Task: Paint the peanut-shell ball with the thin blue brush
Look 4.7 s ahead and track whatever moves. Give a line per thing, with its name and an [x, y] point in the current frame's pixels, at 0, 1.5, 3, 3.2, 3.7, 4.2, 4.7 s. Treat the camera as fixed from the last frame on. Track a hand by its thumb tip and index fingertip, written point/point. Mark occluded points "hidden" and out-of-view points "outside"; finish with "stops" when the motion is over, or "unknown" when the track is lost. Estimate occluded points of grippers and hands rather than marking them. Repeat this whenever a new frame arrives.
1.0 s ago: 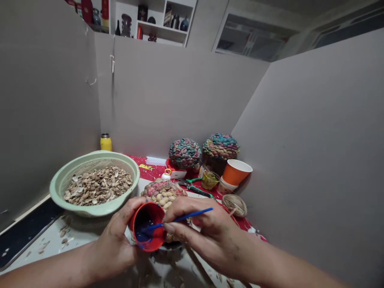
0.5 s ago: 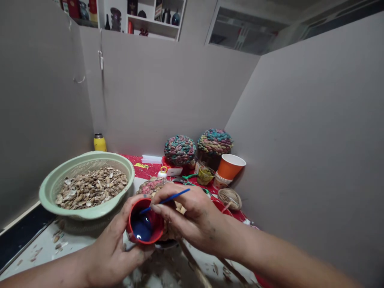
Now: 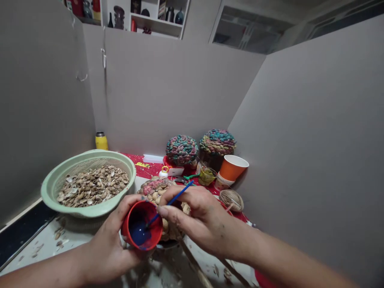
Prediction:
red paint cup: [143, 226] [142, 247] [133, 229] stops
thin blue paintbrush: [169, 205] [172, 229] [170, 185] [172, 184] [170, 208] [176, 212] [170, 190]
left hand: [150, 242]/[149, 204] [144, 273]/[145, 216] [136, 242]/[131, 211] stops
right hand: [155, 208]/[157, 216] [164, 231]/[161, 234] [165, 185]/[164, 190] [166, 185]/[162, 187] [167, 210]/[153, 212] [168, 211]/[155, 211] [167, 191]/[162, 191]

